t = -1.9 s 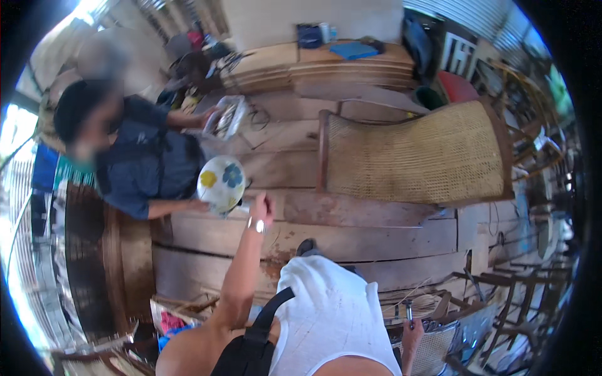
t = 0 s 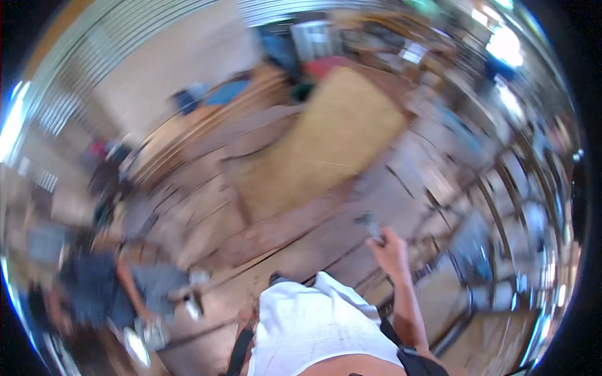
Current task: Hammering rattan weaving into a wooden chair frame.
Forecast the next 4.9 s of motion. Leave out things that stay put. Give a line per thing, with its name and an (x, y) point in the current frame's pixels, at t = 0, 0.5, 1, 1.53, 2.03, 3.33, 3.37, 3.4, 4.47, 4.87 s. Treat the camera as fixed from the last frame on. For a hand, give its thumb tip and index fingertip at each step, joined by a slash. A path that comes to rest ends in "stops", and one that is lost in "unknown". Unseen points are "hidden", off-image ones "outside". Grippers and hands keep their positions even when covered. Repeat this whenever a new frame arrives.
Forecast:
claw hammer with chrome shaft: (373, 230) (397, 267) (400, 293) (424, 370) (341, 338) outside outside outside (310, 347) outside
left hand: (258, 308)/(256, 308) (245, 256)/(246, 252) (335, 195)/(331, 193) (368, 194)/(369, 189) (355, 200)/(354, 194) (373, 204)/(367, 197) (376, 204)/(369, 197) (378, 205)/(373, 198) (426, 240)/(413, 236) (397, 249)/(391, 243)
right hand: (369, 240)/(378, 236) (388, 276)/(392, 276) (389, 298)/(389, 301) (409, 367)/(406, 375) (327, 334)/(321, 339) outside outside outside (303, 336)/(300, 337) (318, 372)/outside

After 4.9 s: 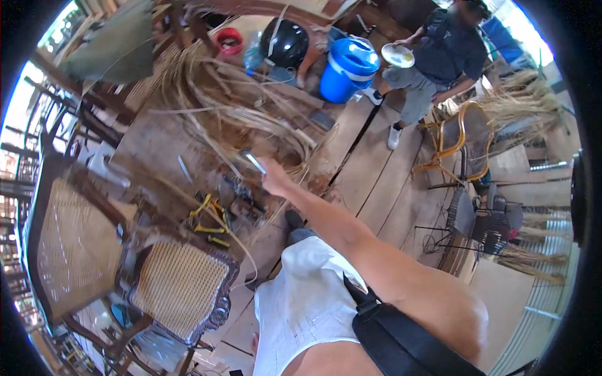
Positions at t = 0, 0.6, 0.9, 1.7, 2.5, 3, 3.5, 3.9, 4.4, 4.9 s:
left hand: (237, 324)/(245, 325) (272, 259)/(274, 264) (288, 231)/(287, 238) (276, 234)/(272, 243) (280, 187)/(294, 193) (297, 187)/(303, 186) (312, 202)/(313, 203) (291, 195)/(290, 197) (342, 155)/(347, 159) (389, 123)/(408, 134)
right hand: (264, 174)/(257, 161) (356, 237)/(356, 234) (363, 250)/(364, 252) (380, 218)/(380, 220) (367, 124)/(371, 114) (386, 116)/(377, 120) (536, 151)/(535, 147) (511, 145)/(491, 143) (383, 149)/(373, 133) (385, 176)/(382, 175)

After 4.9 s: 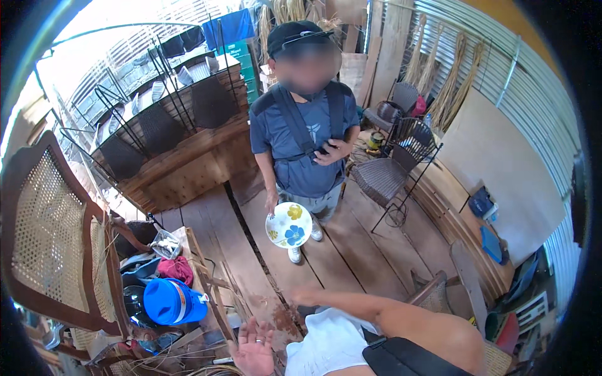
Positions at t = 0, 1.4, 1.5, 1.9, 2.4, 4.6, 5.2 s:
left hand: (224, 343)/(242, 323) (234, 327)/(243, 323) (235, 327)/(245, 323) (239, 323)/(245, 314) outside (268, 375)/(266, 367) outside
right hand: (293, 300)/(292, 298) (362, 263)/(366, 271) (353, 260)/(357, 267) (266, 277)/(260, 279) (241, 327)/(231, 347) (269, 367)/(241, 363) (269, 309)/(268, 304)

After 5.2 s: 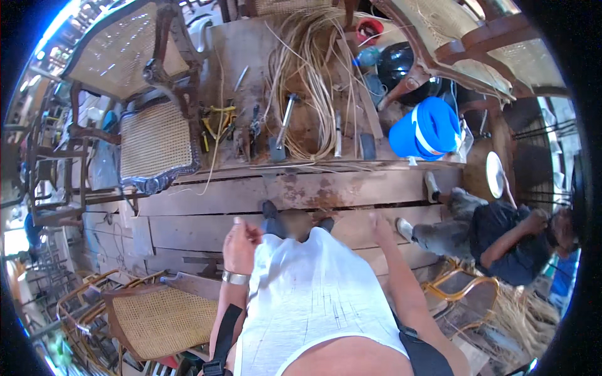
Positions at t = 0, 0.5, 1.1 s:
left hand: (242, 220)/(256, 230) (212, 210)/(220, 213) (214, 271)/(218, 268)
right hand: (368, 217)/(370, 215) (366, 233)/(363, 240) (287, 146)/(286, 143)

